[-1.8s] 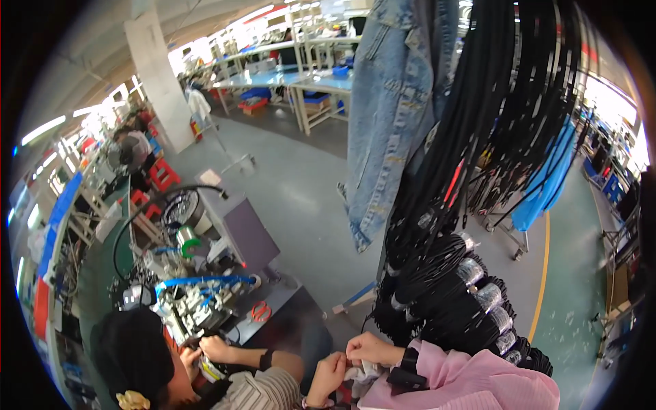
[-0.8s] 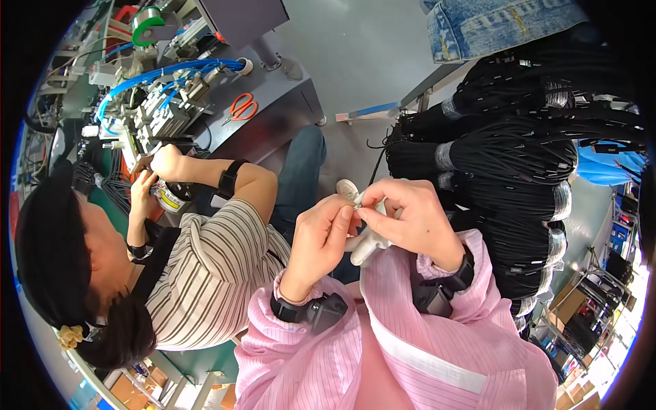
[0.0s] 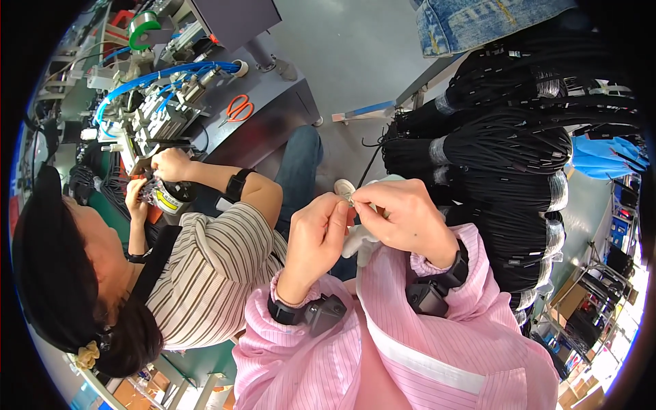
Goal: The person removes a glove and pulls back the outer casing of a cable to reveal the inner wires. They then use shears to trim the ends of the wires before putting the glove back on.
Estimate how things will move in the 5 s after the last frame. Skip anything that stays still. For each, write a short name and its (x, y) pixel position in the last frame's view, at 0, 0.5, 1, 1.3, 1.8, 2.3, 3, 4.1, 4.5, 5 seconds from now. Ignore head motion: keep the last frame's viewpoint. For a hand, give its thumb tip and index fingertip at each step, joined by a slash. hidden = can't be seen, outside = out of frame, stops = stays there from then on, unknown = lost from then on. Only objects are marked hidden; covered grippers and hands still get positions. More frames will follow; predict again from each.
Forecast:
black cable: (368, 168) (360, 168) (361, 185) (369, 163) (371, 164) (373, 160) (353, 154) (351, 165) (344, 167) (351, 161)
white work glove: (361, 239) (357, 233) (367, 231) (367, 225) (366, 227) (365, 224) (342, 206) (348, 207) (346, 211) (353, 215)
left hand: (345, 205)/(348, 214) (342, 199)/(342, 197) (359, 203)/(357, 197) (358, 197)/(353, 192) (358, 198)/(353, 193) (357, 199)/(353, 195) (332, 194)/(329, 194) (336, 194)/(334, 190) (327, 200)/(323, 194) (334, 197)/(330, 192)
right hand: (362, 206)/(358, 201) (359, 197)/(359, 196) (364, 188)/(360, 188) (367, 191)/(366, 185) (369, 194)/(373, 191) (367, 188)/(366, 186) (338, 189)/(336, 188) (343, 187)/(343, 186) (336, 192)/(334, 189) (340, 188)/(342, 188)

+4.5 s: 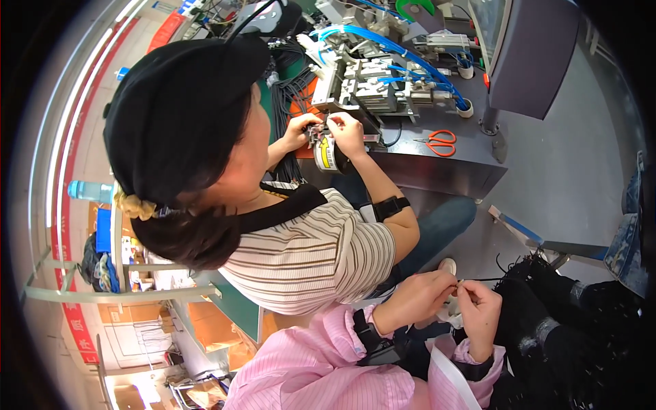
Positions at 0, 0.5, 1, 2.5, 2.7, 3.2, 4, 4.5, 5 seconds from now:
black cable: (484, 280) (493, 283) (505, 282) (503, 278) (504, 278) (503, 276) (508, 274) (499, 278) (491, 299)
white work glove: (452, 312) (454, 319) (460, 313) (462, 309) (464, 310) (482, 286) (483, 280) (451, 309) (433, 325)
left hand: (450, 292)/(452, 285) (459, 298)/(460, 291) (461, 292)/(459, 288) (461, 293)/(459, 289) (461, 291)/(458, 286) (456, 283)/(457, 279) (460, 282)/(461, 279) (458, 289)/(461, 285) (442, 292)/(443, 290)
right hand: (460, 291)/(461, 288) (465, 292)/(467, 294) (468, 290)/(467, 291) (471, 290)/(471, 288) (470, 291)/(472, 289) (464, 293)/(466, 290) (465, 293)/(469, 289) (462, 292)/(466, 288) (442, 296)/(447, 293)

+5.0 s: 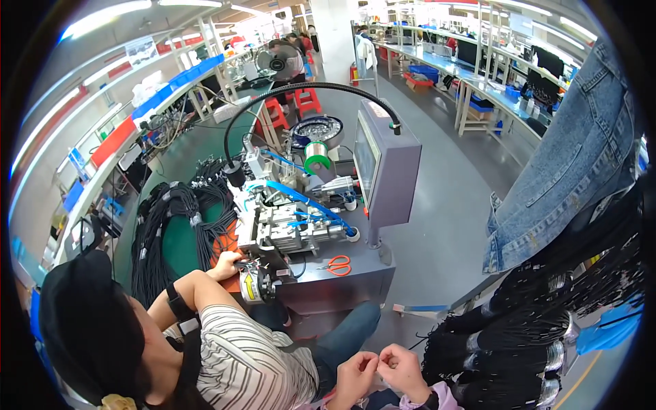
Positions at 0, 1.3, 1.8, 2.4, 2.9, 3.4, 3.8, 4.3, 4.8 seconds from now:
black cable: (416, 344) (422, 339) (421, 341) (410, 332) (412, 334) (418, 327) (421, 332) stops
white work glove: (382, 383) (395, 376) (392, 378) (400, 357) (394, 366) (403, 354) (398, 355) (401, 348) (401, 355)
left hand: (376, 357)/(376, 357) (385, 356)/(386, 348) (383, 363)/(386, 356) (380, 360)/(383, 352) (385, 361)/(387, 355) (382, 358)/(381, 355) (388, 358)/(387, 353) stops
right hand: (378, 361)/(381, 357) (391, 365)/(392, 363) (392, 367)/(389, 362) (397, 358)/(397, 352) (396, 359)/(398, 359) (401, 351)/(405, 347) stops

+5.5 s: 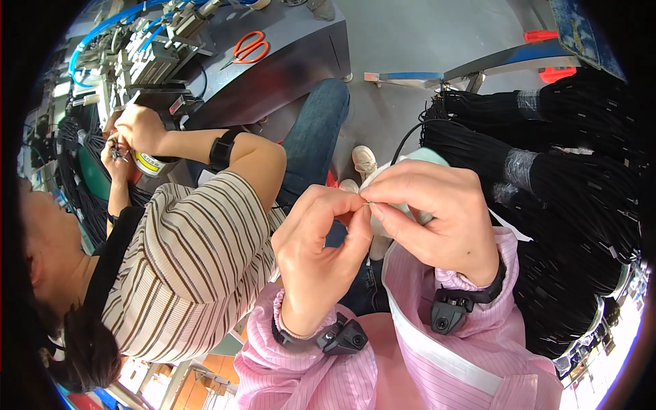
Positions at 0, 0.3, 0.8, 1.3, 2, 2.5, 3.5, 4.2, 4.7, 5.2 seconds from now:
black cable: (402, 143) (396, 148) (411, 149) (418, 189) (420, 138) (441, 166) (411, 145) (400, 145) (411, 137) (413, 156)
white work glove: (397, 195) (403, 178) (390, 224) (432, 258) (434, 229) (446, 257) (419, 217) (424, 220) (422, 231) (428, 241)
left hand: (361, 209)/(356, 205) (356, 213)/(354, 208) (362, 206)/(359, 205) (410, 198)/(400, 182) (416, 171)/(407, 156) (434, 179)/(440, 167) (407, 158)/(399, 146) (393, 157)/(391, 151) (395, 151)/(397, 141) (396, 178)/(392, 167)
right hand: (383, 202)/(372, 191) (387, 208)/(380, 200) (381, 205)/(379, 196) (432, 207)/(428, 188) (433, 145)/(437, 134) (457, 179)/(462, 170) (418, 150)/(424, 143) (413, 144)/(415, 144) (426, 135)/(435, 141) (436, 165)/(438, 156)

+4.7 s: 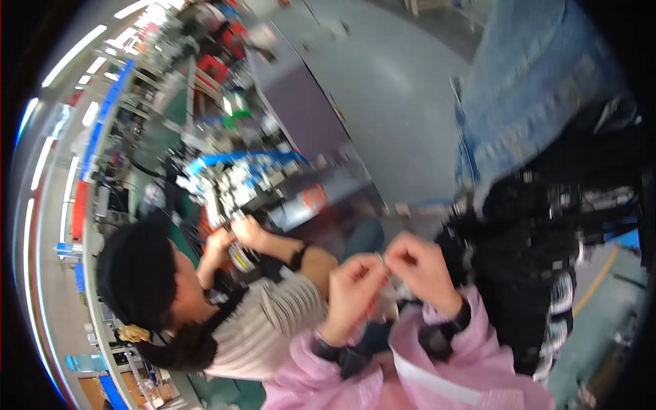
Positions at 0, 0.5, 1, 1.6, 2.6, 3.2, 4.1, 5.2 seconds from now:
black cable: (384, 259) (384, 267) (385, 266) (382, 271) hidden (371, 277) (395, 279) (404, 259)
white work glove: (390, 295) (390, 298) (392, 298) (388, 301) (393, 292) (394, 306) (383, 313) (390, 300)
left hand: (380, 266)/(382, 261) (380, 276)/(380, 273) (382, 275)/(378, 269) (379, 274)/(376, 267) (372, 275)/(373, 269) (368, 281)/(366, 276) (380, 301)/(382, 296) (382, 293)/(381, 288)
right hand: (387, 258)/(392, 260) (390, 268)/(391, 265) (391, 269)/(391, 266) (385, 271)/(385, 271) (387, 276)/(384, 273) (375, 280)/(375, 277) (387, 300)/(385, 297) (390, 291)/(389, 288)

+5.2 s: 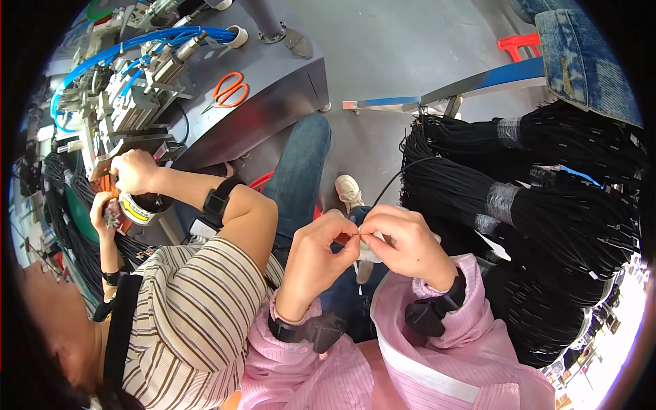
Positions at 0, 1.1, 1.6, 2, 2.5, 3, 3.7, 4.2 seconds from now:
white work glove: (370, 252) (376, 238) (378, 242) (381, 237) (382, 236) (386, 229) (391, 213) (384, 227)

